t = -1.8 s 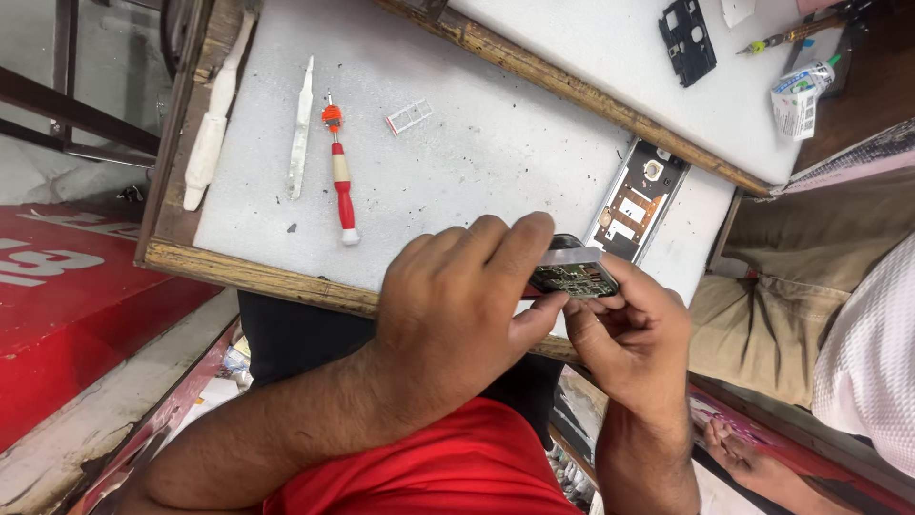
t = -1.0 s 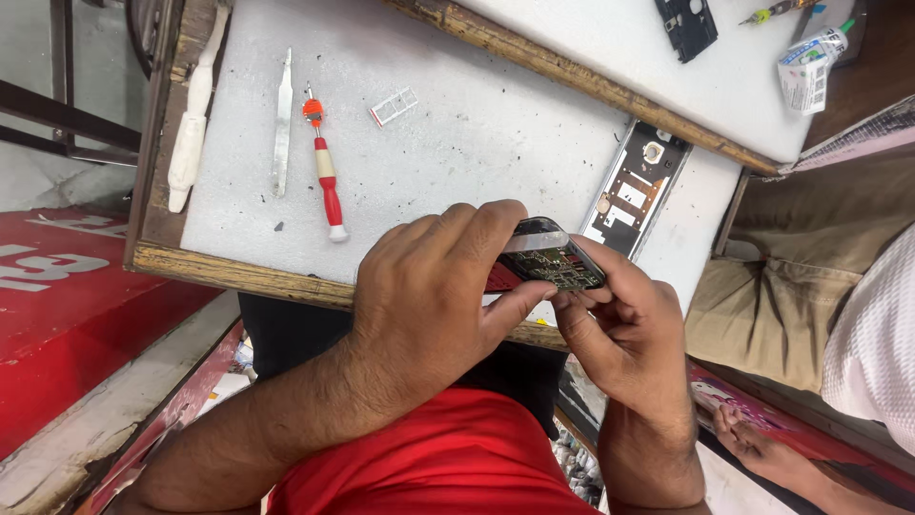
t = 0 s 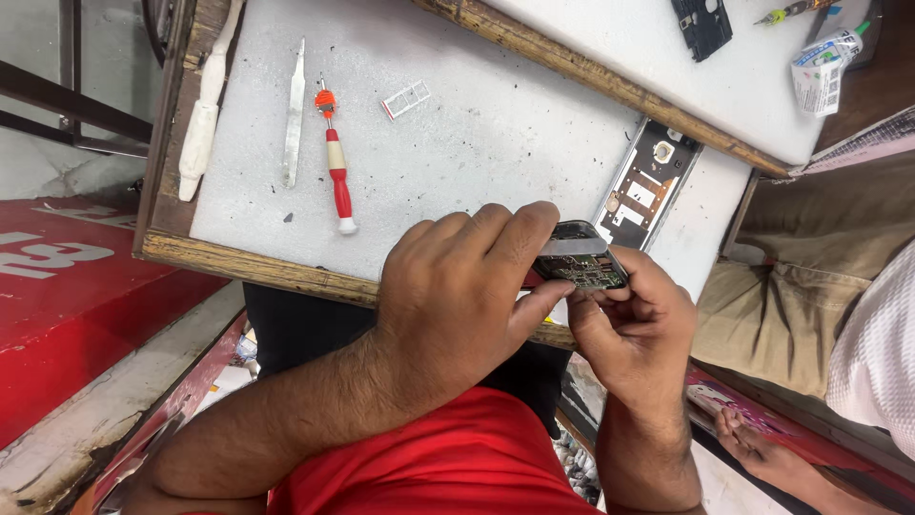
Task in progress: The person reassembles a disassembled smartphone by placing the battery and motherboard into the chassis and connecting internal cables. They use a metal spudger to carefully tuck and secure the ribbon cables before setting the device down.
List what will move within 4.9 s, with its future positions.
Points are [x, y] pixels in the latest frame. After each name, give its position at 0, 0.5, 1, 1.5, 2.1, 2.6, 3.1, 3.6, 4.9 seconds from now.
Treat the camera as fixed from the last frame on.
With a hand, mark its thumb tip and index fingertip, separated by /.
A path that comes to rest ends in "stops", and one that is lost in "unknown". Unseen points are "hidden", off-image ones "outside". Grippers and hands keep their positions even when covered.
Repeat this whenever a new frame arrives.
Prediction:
opened smartphone with battery and green board: [566, 262] [567, 260] [566, 260] [567, 260] [546, 229] [518, 243] [600, 239] [603, 205] [631, 226]
flat metal spudger: [569, 248] [564, 251] [566, 236] [563, 231] [480, 171] [253, 93] [356, 155] stops
left hand: [567, 293]/[543, 213] [565, 290]/[535, 205] [562, 288]/[539, 194] [560, 295]/[544, 182] [469, 217]/[456, 137] [256, 158]/[233, 86] [484, 302]/[497, 228] [528, 271]/[504, 201] [494, 262]/[494, 233]
right hand: [580, 292]/[585, 252] [582, 295]/[583, 249] [580, 292]/[586, 240] [579, 294]/[585, 234] [587, 249]/[595, 206] [573, 240]/[571, 195] [551, 266]/[553, 218] [655, 295]/[624, 299] [621, 215]/[631, 201]

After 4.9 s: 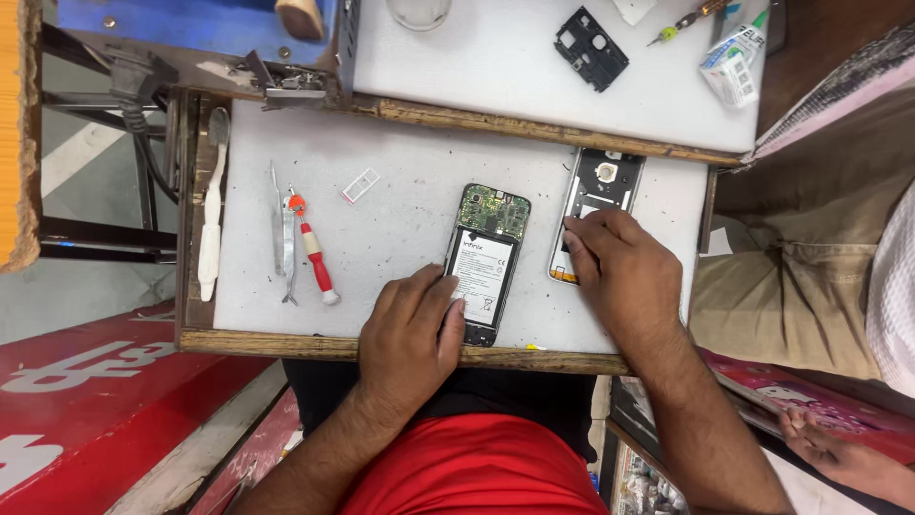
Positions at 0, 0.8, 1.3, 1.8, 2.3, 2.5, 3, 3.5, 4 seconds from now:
black plastic motherboard cover: [590, 49] [607, 55] [534, 237] [558, 236] [572, 245] [571, 245] [518, 244] [490, 255] [487, 257]
small round fingerprint sensor: hidden [513, 287] [509, 284] [501, 284] hidden hidden hidden hidden [486, 270]
left hand: [457, 304]/[449, 280] [563, 78]/[599, 26] [504, 223]/[522, 202] [499, 295]/[497, 261] [499, 312]/[511, 286] [499, 315]/[512, 290] [447, 281]/[448, 265] [462, 279]/[473, 266] [484, 271]/[455, 205]
right hand: [567, 237]/[572, 223] [522, 293]/[521, 273] [562, 274]/[558, 244] [583, 254]/[592, 219] [598, 262]/[612, 228] [595, 262]/[610, 228] [549, 261]/[554, 221] [518, 268]/[517, 234] [519, 272]/[520, 240]

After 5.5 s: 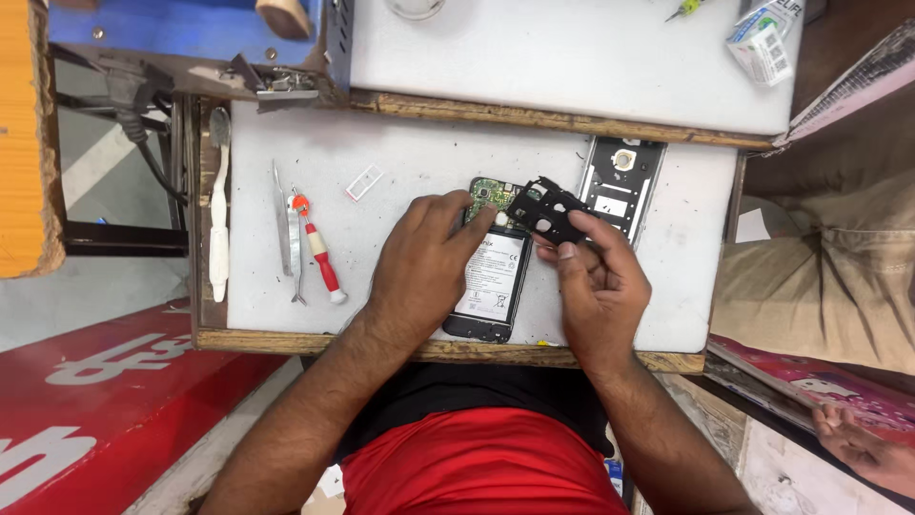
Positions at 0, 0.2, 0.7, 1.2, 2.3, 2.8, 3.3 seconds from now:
left hand: [454, 243]/[489, 208] [455, 242]/[485, 210] [470, 255]/[475, 222] [447, 257]/[480, 217] [481, 222]/[491, 201] [490, 215]/[482, 206] [477, 224]/[494, 211]

